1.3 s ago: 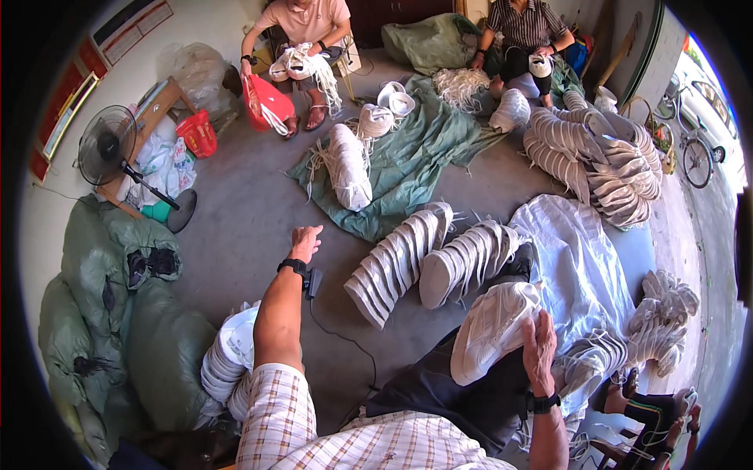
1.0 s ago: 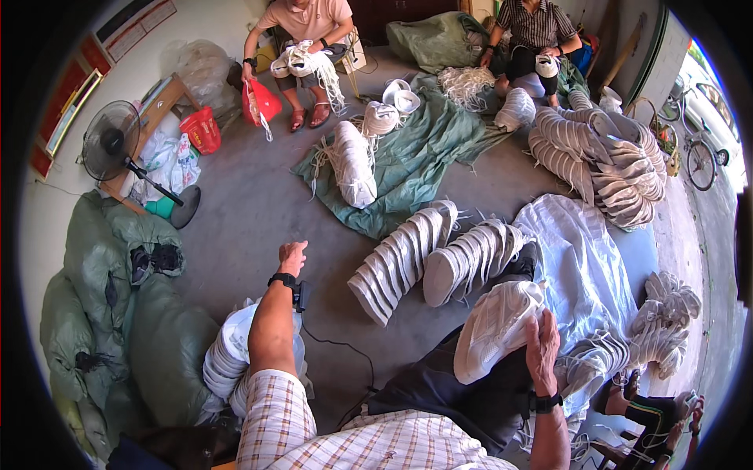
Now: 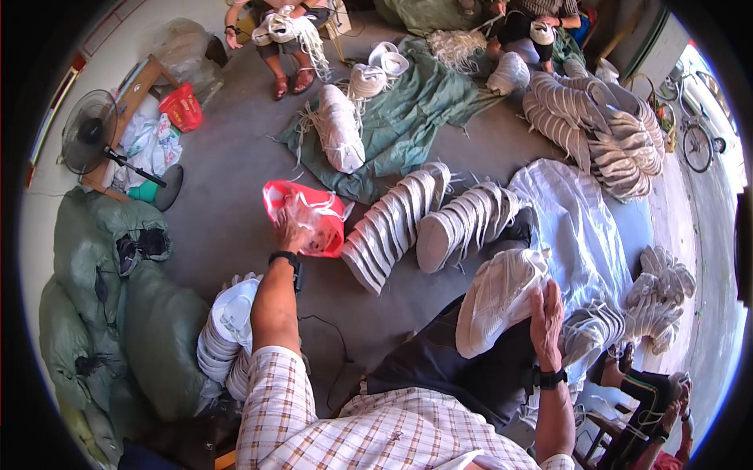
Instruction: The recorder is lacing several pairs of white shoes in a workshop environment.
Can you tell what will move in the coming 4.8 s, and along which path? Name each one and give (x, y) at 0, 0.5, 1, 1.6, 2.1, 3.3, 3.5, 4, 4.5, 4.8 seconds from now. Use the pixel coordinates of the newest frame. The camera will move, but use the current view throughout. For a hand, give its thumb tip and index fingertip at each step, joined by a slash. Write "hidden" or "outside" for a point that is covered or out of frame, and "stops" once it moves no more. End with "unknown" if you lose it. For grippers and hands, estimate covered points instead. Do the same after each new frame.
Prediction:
red fabric bag: (308, 219) (308, 219) (329, 208) (623, 202) (560, 417) (568, 461) (549, 442) (556, 443) (559, 443) (553, 448)
white shoe upper: (501, 298) (502, 298) (508, 301) (508, 294) (508, 294) (509, 306) (514, 305) (488, 286) stops
left hand: (318, 225)/(289, 197) (297, 248)/(277, 235) (294, 185)/(298, 188) (541, 133)/(536, 129) (556, 414)/(544, 414) (545, 284)/(549, 271) (540, 276)/(552, 252) (503, 264)/(509, 233) (501, 272)/(506, 237) (498, 273)/(503, 237)
right hand: (542, 293)/(551, 284) (543, 293)/(551, 284) (540, 294)/(550, 285) (582, 337)/(581, 327) (591, 450)/(580, 445) outside (530, 461)/(527, 458) (556, 447)/(555, 447) (574, 436)/(570, 439) (583, 436)/(579, 440)

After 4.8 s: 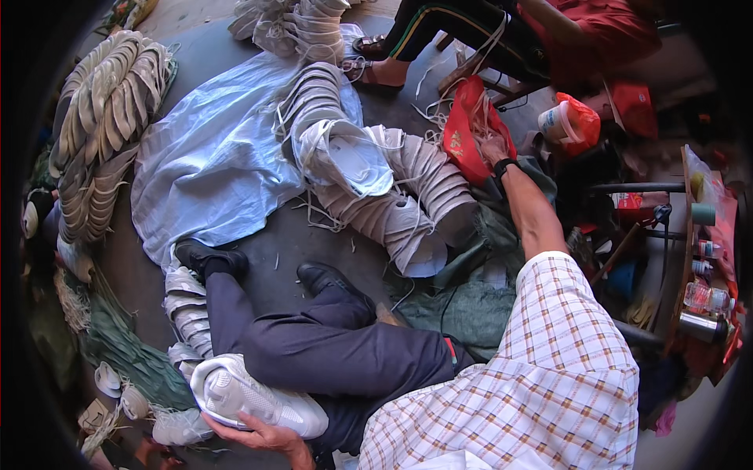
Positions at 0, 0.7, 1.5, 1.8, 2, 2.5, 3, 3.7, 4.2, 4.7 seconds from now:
white shoelace: hidden (482, 124) outside outside outside outside outside (357, 350) (387, 268) (410, 220)
bunch of white shoelaces: hidden (485, 127) outside (304, 437) (319, 411) (364, 418) (422, 178) (497, 136) (502, 139) (507, 127)
left hand: (236, 416)/(203, 414) (236, 403)/(202, 405) outside unknown

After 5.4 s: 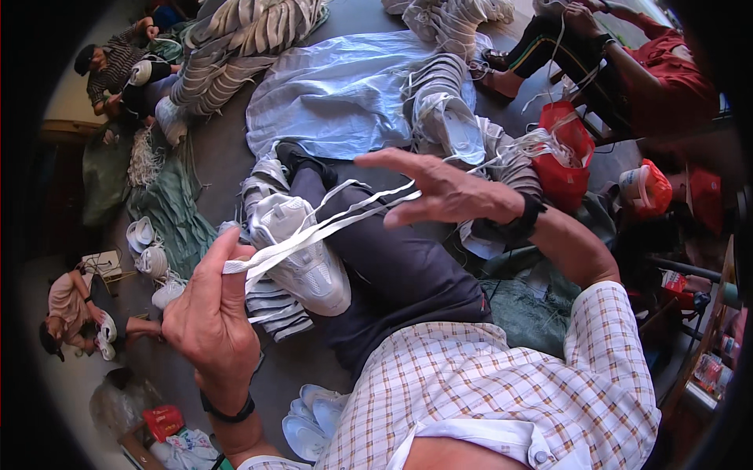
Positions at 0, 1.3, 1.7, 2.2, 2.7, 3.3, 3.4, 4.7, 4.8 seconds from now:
white shoelace: (312, 233) (346, 325) (375, 276) (367, 253) (359, 303) (358, 308) (356, 309) (378, 309) (378, 307)
left hand: (236, 257)/(227, 230) (326, 349)/(334, 362) (301, 345)/(312, 358) (337, 309)/(345, 313) (298, 256)/(267, 233) (286, 261)/(253, 243) stops
right hand: (393, 218)/(369, 158) (366, 310)/(353, 294) (459, 166)/(472, 182) (404, 199)/(386, 178) (357, 260)/(348, 257) (336, 266)/(337, 261) (335, 265)/(335, 260) (327, 260)/(322, 253) (328, 257)/(326, 251)

